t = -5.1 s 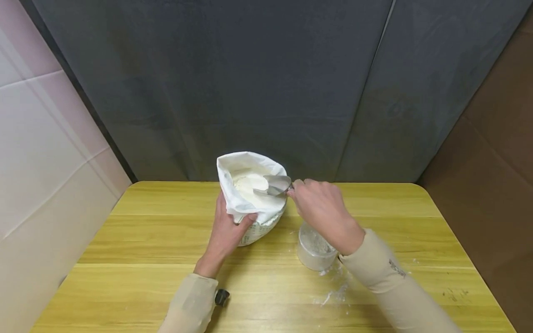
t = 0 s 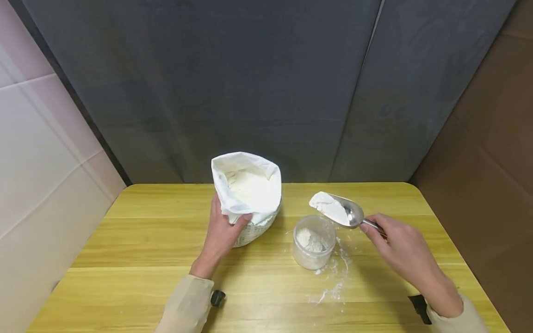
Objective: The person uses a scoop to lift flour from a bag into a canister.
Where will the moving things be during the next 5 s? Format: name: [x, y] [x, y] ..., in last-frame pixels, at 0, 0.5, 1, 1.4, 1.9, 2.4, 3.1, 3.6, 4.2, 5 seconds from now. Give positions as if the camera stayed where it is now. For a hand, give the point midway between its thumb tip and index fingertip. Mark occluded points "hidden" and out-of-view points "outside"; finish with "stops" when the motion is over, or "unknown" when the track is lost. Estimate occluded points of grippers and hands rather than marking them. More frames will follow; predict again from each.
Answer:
metal scoop: [346, 213] [352, 221] [352, 230] [351, 234] [351, 234] [351, 234] [349, 233] [349, 232] stops
right hand: [348, 226] [355, 233] [356, 239] [355, 240] [357, 242] [356, 242] [356, 241] [356, 240] stops

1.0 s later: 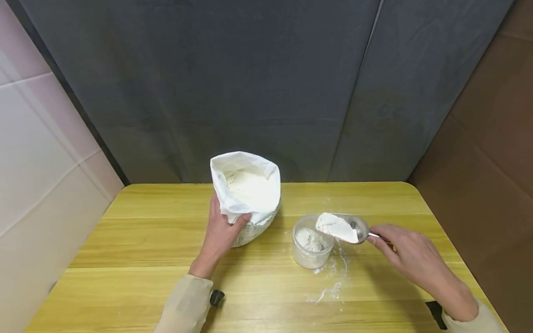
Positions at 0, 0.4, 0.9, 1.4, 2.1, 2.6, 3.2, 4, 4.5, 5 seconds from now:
metal scoop: [351, 229] [350, 233] [350, 233] [350, 234] [348, 232] [348, 232] [347, 232] [345, 229] [342, 229] [343, 215]
right hand: [355, 238] [354, 240] [356, 241] [355, 241] [355, 241] [355, 239] [356, 238] [356, 236] [353, 235] [353, 227]

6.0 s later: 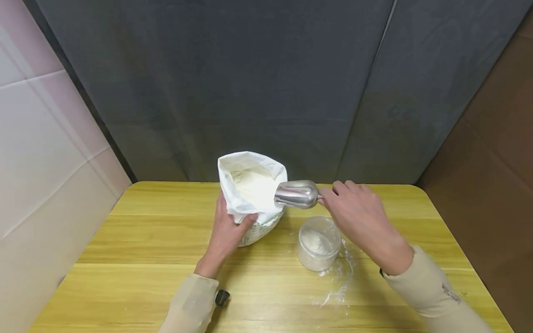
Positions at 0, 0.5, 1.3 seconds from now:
metal scoop: [301, 194] [294, 193] [279, 194]
right hand: [313, 201] [304, 195] [287, 197]

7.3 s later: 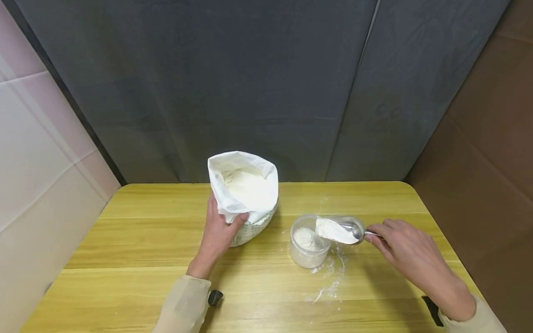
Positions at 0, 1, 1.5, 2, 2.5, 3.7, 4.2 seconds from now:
metal scoop: [347, 230] [344, 230] [342, 229] [342, 228] [341, 227] [342, 225] [328, 214]
right hand: [353, 237] [351, 235] [349, 236] [349, 234] [349, 233] [350, 232] [336, 228]

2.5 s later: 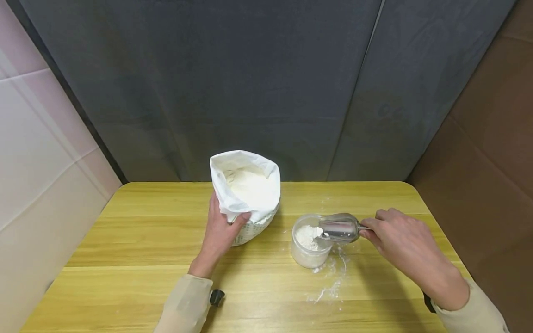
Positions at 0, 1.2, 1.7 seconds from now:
metal scoop: [343, 228] [344, 225] [330, 214]
right hand: [351, 233] [352, 232] [338, 228]

